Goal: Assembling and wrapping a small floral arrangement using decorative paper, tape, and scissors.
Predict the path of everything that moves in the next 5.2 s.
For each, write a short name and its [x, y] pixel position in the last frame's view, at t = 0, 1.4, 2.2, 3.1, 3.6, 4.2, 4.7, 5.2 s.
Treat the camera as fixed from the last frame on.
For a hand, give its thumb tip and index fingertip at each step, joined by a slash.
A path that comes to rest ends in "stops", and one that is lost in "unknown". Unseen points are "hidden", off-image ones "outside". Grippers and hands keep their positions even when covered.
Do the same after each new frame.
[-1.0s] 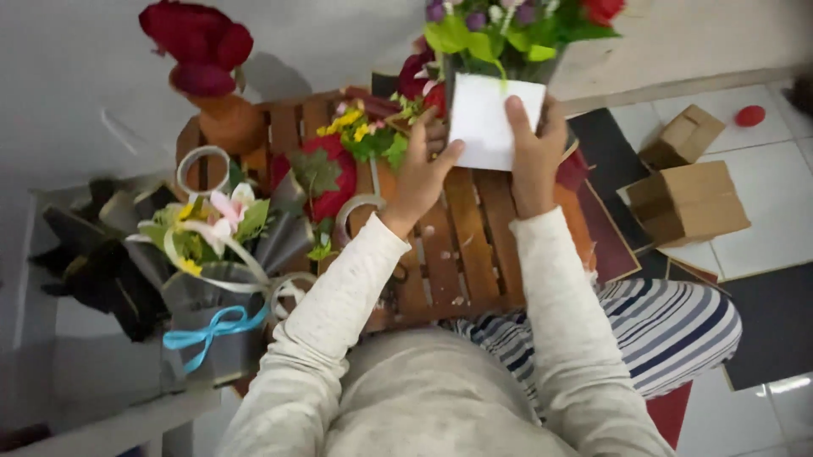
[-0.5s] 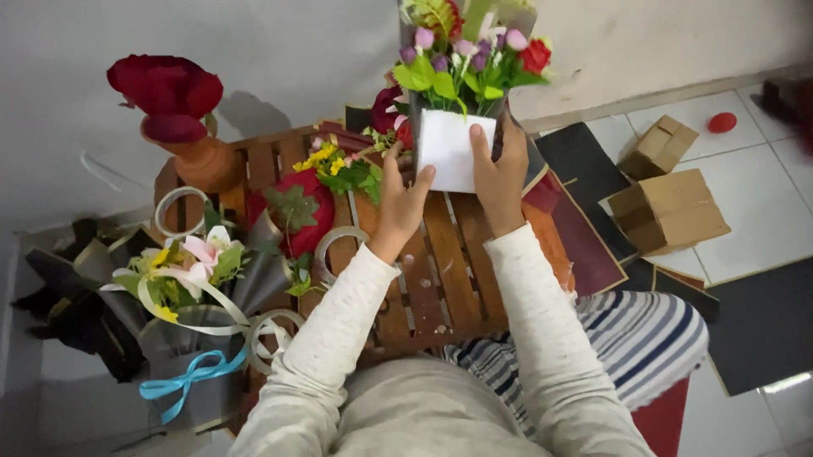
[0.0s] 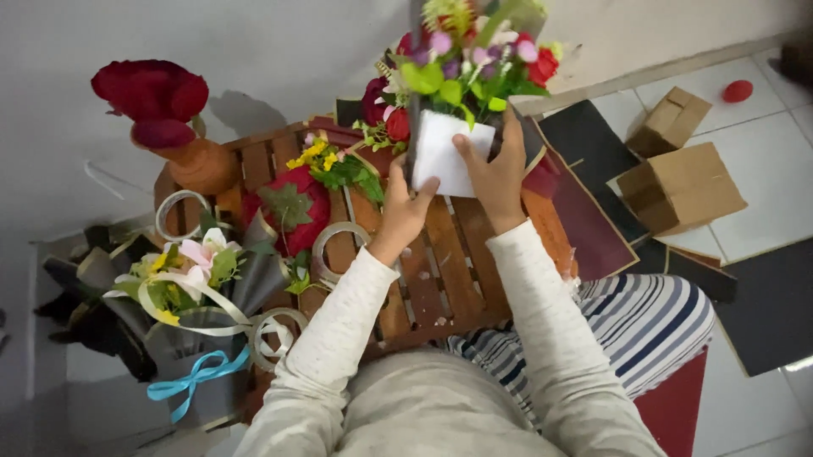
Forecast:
white box with flower arrangement: [460, 122] [400, 152] [393, 153] [369, 153] [352, 165] [352, 183] stops
left hand: [438, 175]/[412, 152] [391, 189]/[363, 172] [380, 193]/[355, 169] [368, 194]/[327, 172] [359, 201]/[325, 172] [344, 286]/[353, 262] [234, 363]/[248, 345] [182, 392]/[186, 378]
right hand: [452, 129]/[505, 99] [423, 191]/[451, 155] [421, 198]/[445, 155] [405, 201]/[416, 171] [390, 208]/[393, 172] [372, 251]/[356, 239] [315, 321]/[296, 323] [295, 349]/[289, 345]

